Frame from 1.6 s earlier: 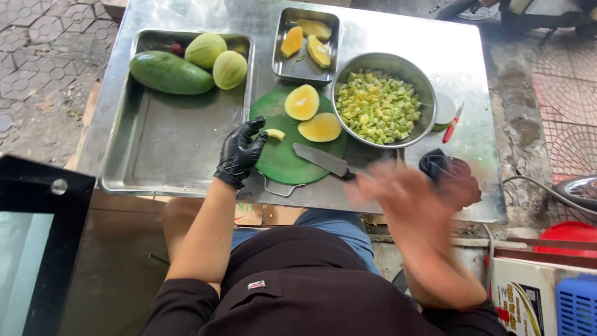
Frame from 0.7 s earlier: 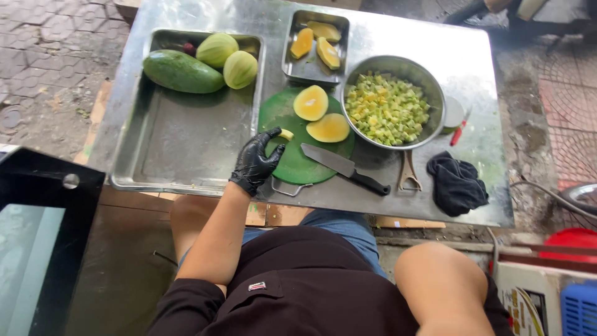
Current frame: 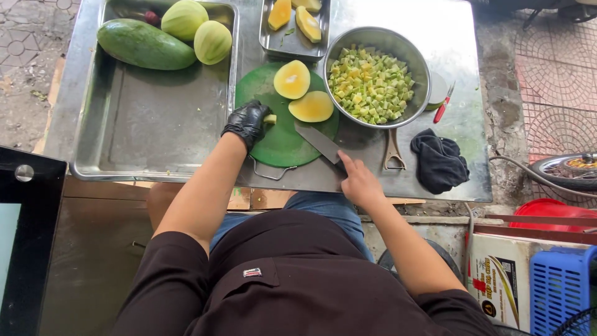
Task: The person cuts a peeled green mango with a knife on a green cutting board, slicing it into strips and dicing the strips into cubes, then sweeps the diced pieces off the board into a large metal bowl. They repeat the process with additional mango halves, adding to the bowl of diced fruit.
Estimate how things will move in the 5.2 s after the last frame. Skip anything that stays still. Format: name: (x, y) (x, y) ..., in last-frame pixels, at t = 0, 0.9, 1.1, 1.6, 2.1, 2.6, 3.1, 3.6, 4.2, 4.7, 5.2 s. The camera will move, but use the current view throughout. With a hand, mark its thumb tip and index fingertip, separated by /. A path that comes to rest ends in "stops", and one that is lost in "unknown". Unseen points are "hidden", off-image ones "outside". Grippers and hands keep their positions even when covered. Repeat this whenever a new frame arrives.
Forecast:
large black-handled knife: (329, 151) (316, 156) (324, 154) (329, 154) (307, 169) (290, 164) (313, 163) (309, 160) (305, 150) (301, 143) (297, 140)
narrow peeled mango strip: (269, 119) (280, 124) (285, 127) (277, 127) (269, 128) (272, 129) (279, 135) (278, 137) (285, 129) (277, 129) (275, 131)
left hand: (265, 124)/(271, 114) (283, 131)/(285, 116) (285, 134)/(290, 117) (276, 129)/(281, 116) (252, 108)/(267, 110) (253, 111)/(267, 111) (275, 142)/(276, 129) (276, 144)/(272, 134) (275, 135)/(273, 130) (266, 140)/(266, 129) (268, 140)/(263, 126)
right hand: (351, 178)/(341, 150) (333, 169)/(316, 157) (338, 167)/(322, 155) (338, 173)/(326, 155) (320, 180)/(305, 157) (306, 181)/(291, 158) (315, 181)/(316, 164) (321, 178)/(309, 149) (316, 166)/(306, 135) (314, 163)/(300, 136) (306, 156)/(293, 127)

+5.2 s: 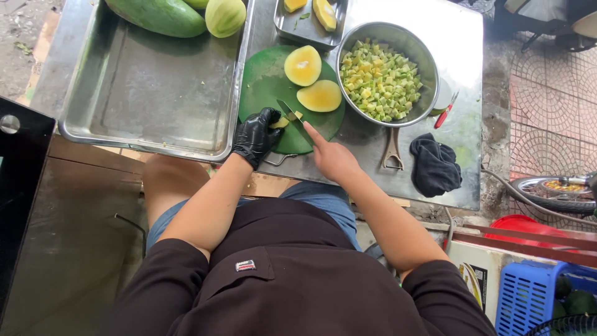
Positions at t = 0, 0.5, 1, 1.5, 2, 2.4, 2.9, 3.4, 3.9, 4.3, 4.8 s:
large black-handled knife: (308, 133) (308, 140) (304, 139) (302, 146) (293, 125) (301, 141) (312, 132) (340, 142) (340, 154) (328, 162) (307, 141)
narrow peeled mango strip: (281, 121) (284, 123) (281, 123) (279, 121) (280, 120) (279, 118) (284, 112) (284, 112) (284, 112) (284, 112) (292, 103)
left hand: (278, 129)/(275, 115) (274, 129)/(271, 117) (273, 129)/(270, 118) (276, 126)/(269, 115) (276, 126)/(270, 117) (273, 126)/(267, 117) (274, 115)/(269, 106) (281, 51)/(278, 49) (271, 41)/(269, 41) (281, 118)/(286, 101) (290, 109)/(298, 93)
right hand: (315, 150)/(306, 119) (318, 155)/(307, 125) (314, 159)/(301, 128) (309, 156)/(300, 128) (299, 142)/(290, 111) (307, 153)/(298, 123) (317, 147)/(317, 116) (344, 161)/(348, 133) (344, 171)/(346, 144) (332, 169)/(332, 148) (310, 143)/(312, 121)

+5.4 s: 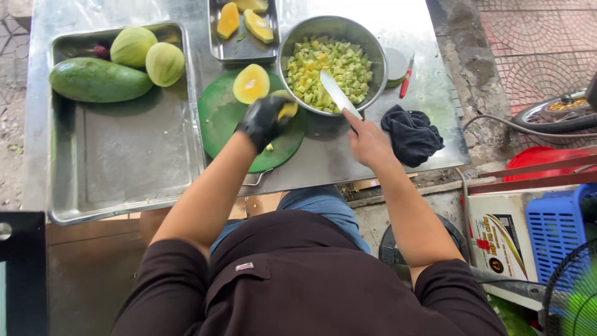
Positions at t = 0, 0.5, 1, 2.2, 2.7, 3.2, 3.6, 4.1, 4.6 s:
large black-handled knife: (345, 105) (356, 101) (346, 118) (305, 151) (271, 151) (283, 146) (284, 146) (283, 141) (245, 106)
peeled oval mango half: (285, 105) (285, 105) (285, 105) (255, 134) (248, 139) (252, 143) (247, 128) (234, 115) (246, 123)
left hand: (289, 116)/(292, 100) (296, 122)/(292, 118) (258, 129)/(250, 116) (254, 125)/(242, 115) (237, 131)/(224, 123) (250, 141)/(235, 127) (240, 128)/(229, 118) (204, 116)/(213, 103) (231, 126)/(196, 96)
right hand: (349, 131)/(346, 102) (356, 137)/(358, 111) (349, 152)/(351, 127) (318, 177)/(317, 148) (281, 163)/(282, 150) (289, 161)/(292, 146) (288, 163)/(288, 150) (289, 164)/(286, 158) (238, 142)/(248, 95)

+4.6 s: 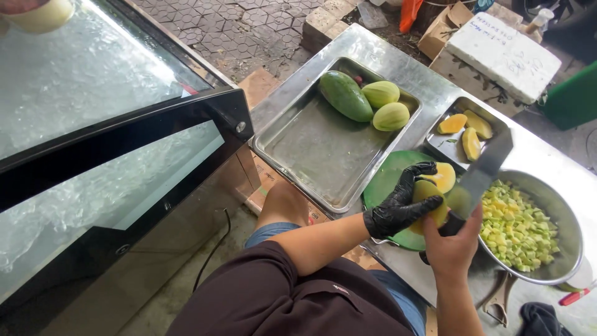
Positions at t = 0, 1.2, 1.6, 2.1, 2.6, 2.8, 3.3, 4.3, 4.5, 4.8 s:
large black-handled knife: (463, 202) (399, 240) (384, 226) (383, 223) (380, 224) (383, 222) (385, 225) (403, 229) (402, 225) (394, 214)
peeled oval mango half: (429, 205) (380, 182) (375, 185) (374, 192) (373, 198) (370, 199) (371, 204) (394, 196) stops
left hand: (437, 203)/(429, 166) (382, 156)/(388, 150) (377, 161)/(384, 164) (378, 168)/(387, 167) (380, 173)/(395, 177) (372, 174)/(386, 179) (368, 173)/(377, 176) (403, 203)/(393, 179) (399, 199)/(393, 176) (397, 202)/(395, 178)
right hand: (427, 216)/(474, 198) (406, 257)/(414, 230) (391, 253)/(401, 230) (387, 247)/(395, 230) (386, 246)/(392, 228) (389, 245)/(394, 229) (390, 241)/(391, 232) (407, 229)/(404, 234) (404, 223)/(400, 231) (395, 213)/(386, 224)

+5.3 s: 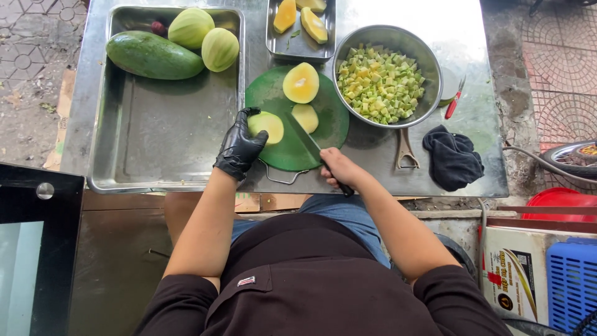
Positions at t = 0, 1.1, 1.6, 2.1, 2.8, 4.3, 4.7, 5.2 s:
large black-handled knife: (316, 153) (309, 148) (301, 137) (311, 148) (302, 142) (298, 141) (305, 147) (292, 139)
peeled oval mango half: (266, 128) (283, 141) (282, 136) (286, 140) stops
left hand: (264, 133)/(255, 111) (292, 160)/(286, 145) (291, 158)/(286, 144) (294, 161)/(288, 147) (293, 160)/(288, 145) (290, 158)/(287, 145) (286, 158)/(281, 143) (285, 158)/(281, 146)
right hand: (321, 153)/(320, 158) (324, 165)/(304, 139) (311, 149)/(295, 126) (324, 166)/(310, 141) (315, 157)/(298, 132) (307, 151)/(292, 126) (319, 165)/(305, 138) (302, 156)/(288, 131)

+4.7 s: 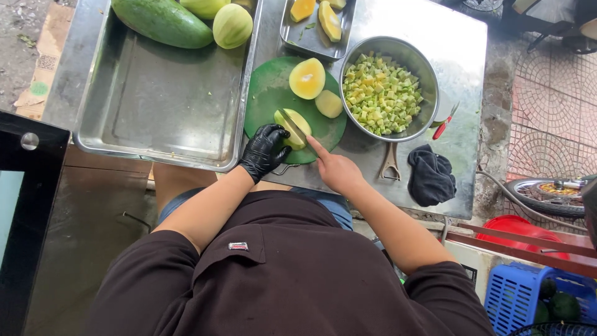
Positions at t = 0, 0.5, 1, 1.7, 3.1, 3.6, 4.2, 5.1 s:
large black-handled knife: (309, 143) (296, 132) (292, 111) (321, 134) (299, 135) (305, 141) (295, 138) (296, 140)
left hand: (287, 150)/(286, 134) (286, 150)/(284, 137) (285, 146)/(284, 131) (311, 144)/(292, 103) (290, 147)/(289, 136) (287, 146)/(286, 135) stops
right hand: (319, 163)/(311, 134) (303, 150)/(294, 123) (300, 130)/(295, 101) (325, 150)/(329, 121) (308, 151)/(300, 123) (316, 162)/(308, 134) (304, 153)/(295, 127) (306, 162)/(299, 133)

